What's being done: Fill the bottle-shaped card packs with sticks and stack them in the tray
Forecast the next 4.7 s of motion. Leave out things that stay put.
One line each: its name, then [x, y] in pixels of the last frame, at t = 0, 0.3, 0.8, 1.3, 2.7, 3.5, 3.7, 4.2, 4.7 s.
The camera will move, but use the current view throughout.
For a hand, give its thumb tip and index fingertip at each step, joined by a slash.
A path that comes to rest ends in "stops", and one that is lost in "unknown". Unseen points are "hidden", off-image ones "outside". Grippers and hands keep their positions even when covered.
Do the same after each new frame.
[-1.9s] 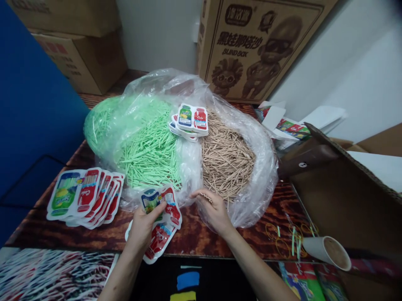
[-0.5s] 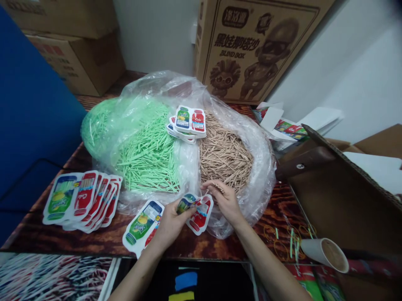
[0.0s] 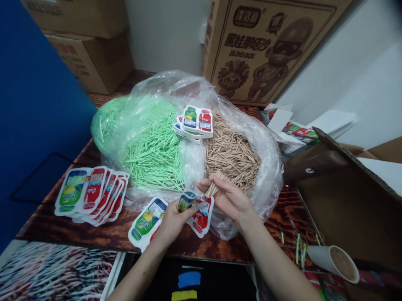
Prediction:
green and red bottle-shaped pack: [196, 210] [195, 207] [186, 203] [174, 206] [93, 190] hidden hidden hidden hidden
bunch of brown sticks: [214, 186] [208, 191] [199, 191] hidden hidden hidden hidden hidden hidden
stack of filled bottle-shaped packs: [93, 194] [93, 194] [93, 194] [93, 194] [97, 202] [87, 213] [93, 206] [88, 216] [89, 213]
left hand: [198, 207]/[196, 208] [195, 207]/[193, 205] [185, 202]/[184, 199] [174, 203]/[174, 203] [93, 191]/[95, 189] [82, 228]/[75, 205] [93, 221]/[82, 202] [92, 225]/[85, 201] [91, 229]/[83, 207]
right hand: [213, 175]/[210, 179] [201, 191]/[200, 196] [201, 193]/[196, 181] [188, 204]/[181, 205] [90, 200]/[100, 189] [93, 234]/[104, 187] [98, 227]/[101, 191] [99, 237]/[106, 184] [105, 240]/[110, 186]

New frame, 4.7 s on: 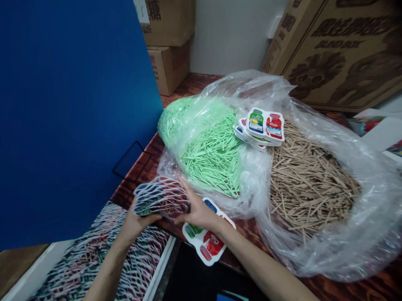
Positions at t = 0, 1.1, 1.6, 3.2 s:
stack of filled bottle-shaped packs: [161, 197] [157, 206] [158, 208] outside
left hand: [162, 212]/[156, 191] [158, 215]/[152, 197] [158, 216]/[151, 200] outside
right hand: [174, 227]/[179, 179] [167, 216]/[167, 196] [164, 223]/[162, 195] [139, 276]/[138, 268]

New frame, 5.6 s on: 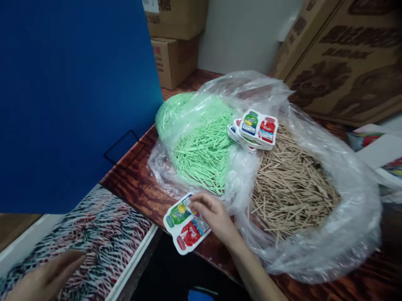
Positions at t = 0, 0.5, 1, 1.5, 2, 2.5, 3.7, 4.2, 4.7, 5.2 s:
green and red bottle-shaped pack: [188, 223] [188, 223] [188, 223] [194, 227] [199, 236] [186, 219] [199, 205] [199, 198] [191, 191] [197, 195]
small pile of empty bottle-shaped packs: [188, 226] [188, 226] [188, 226] [193, 230] [200, 239] [190, 227] [198, 211] stops
bunch of green sticks: hidden hidden hidden hidden [226, 174] [231, 183] [233, 226] [235, 222] stops
right hand: [194, 204]/[190, 203] [227, 186]/[223, 185] [231, 178]/[231, 181] [223, 179]/[223, 181] [224, 174]/[222, 176] [228, 182]/[224, 187] [228, 221]/[221, 222] [228, 218]/[221, 219] stops

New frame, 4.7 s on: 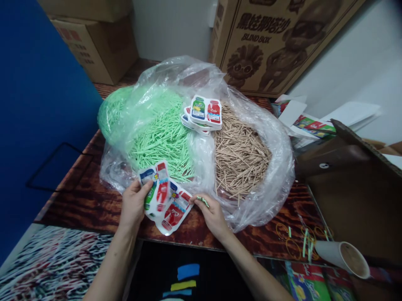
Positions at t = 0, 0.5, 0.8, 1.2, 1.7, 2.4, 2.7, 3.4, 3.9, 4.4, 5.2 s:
green and red bottle-shaped pack: [156, 189] [163, 191] [167, 202] [189, 215] [188, 220] [180, 201] [177, 200] [181, 211] [181, 224] [174, 206] [187, 211]
bunch of green sticks: [203, 201] [204, 200] [208, 200] [223, 172] [196, 178] [182, 190] [185, 192] hidden hidden hidden hidden
single green stick: hidden hidden hidden hidden hidden hidden hidden hidden hidden [178, 173] [183, 187]
left hand: [154, 183]/[152, 180] [156, 186]/[151, 190] [160, 191]/[160, 194] [181, 199]/[185, 203] [183, 200]/[188, 205] [171, 198]/[174, 198] [168, 199]/[174, 196] [170, 200]/[175, 198] [177, 229]/[179, 223] [171, 209]/[172, 209] [186, 213]/[180, 219]
right hand: [196, 199]/[191, 203] [197, 198]/[192, 202] [199, 199]/[194, 201] [217, 167]/[214, 170] [188, 173]/[186, 179] [195, 196]/[189, 175] [192, 200]/[184, 199] [188, 200]/[183, 197] [181, 196]/[175, 200] [179, 172]/[178, 172] [188, 188]/[190, 185]

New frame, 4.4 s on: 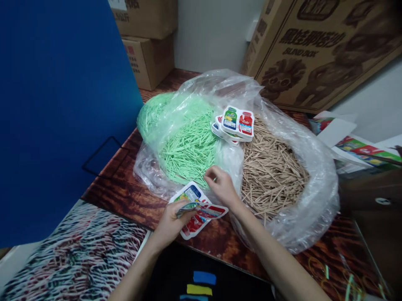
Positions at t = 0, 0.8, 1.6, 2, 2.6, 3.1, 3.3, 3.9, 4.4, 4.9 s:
green and red bottle-shaped pack: [200, 210] [213, 217] [211, 210] [220, 215] [231, 217] [217, 216] [216, 213] stops
single green stick: [206, 178] [218, 194] hidden hidden hidden hidden hidden hidden hidden hidden
left hand: [196, 213]/[197, 212] [211, 220]/[205, 225] [210, 210]/[204, 213] [225, 220]/[218, 213] [232, 216]/[229, 217] [221, 213]/[217, 214] stops
right hand: [207, 177]/[206, 178] [223, 196]/[226, 193] [215, 206]/[208, 199] [225, 210]/[231, 221] [237, 212]/[239, 216] [228, 222]/[227, 231] [269, 210]/[263, 210] [261, 196]/[255, 198] [259, 199]/[255, 200] [274, 177]/[271, 181]

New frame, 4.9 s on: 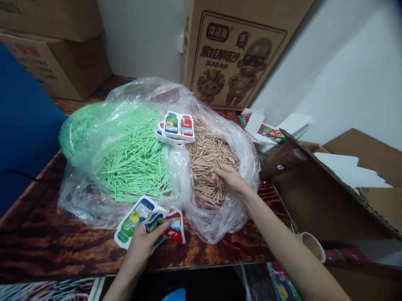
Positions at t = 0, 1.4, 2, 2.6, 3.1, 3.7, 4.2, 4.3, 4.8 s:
green and red bottle-shaped pack: [165, 224] [152, 218] [143, 226] [145, 222] [160, 225] [166, 224] [171, 225] [172, 225] [171, 222]
bunch of brown sticks: [217, 171] [184, 218] [181, 230] [187, 214] [185, 210] [186, 208] [190, 201] [191, 190] [185, 198]
left hand: [169, 223]/[166, 223] [159, 216]/[163, 205] [146, 222]/[148, 214] [149, 219]/[148, 214] [162, 226]/[162, 224] [169, 225]/[168, 222] [173, 225]/[170, 226] [174, 224]/[171, 228] [173, 221]/[170, 222]
right hand: [213, 170]/[212, 174] [179, 227]/[178, 232] [178, 231]/[174, 236] [182, 215]/[177, 218] [180, 211]/[174, 214] [182, 209]/[175, 213] [185, 198]/[182, 199] [188, 187]/[186, 188] [183, 195]/[182, 198]

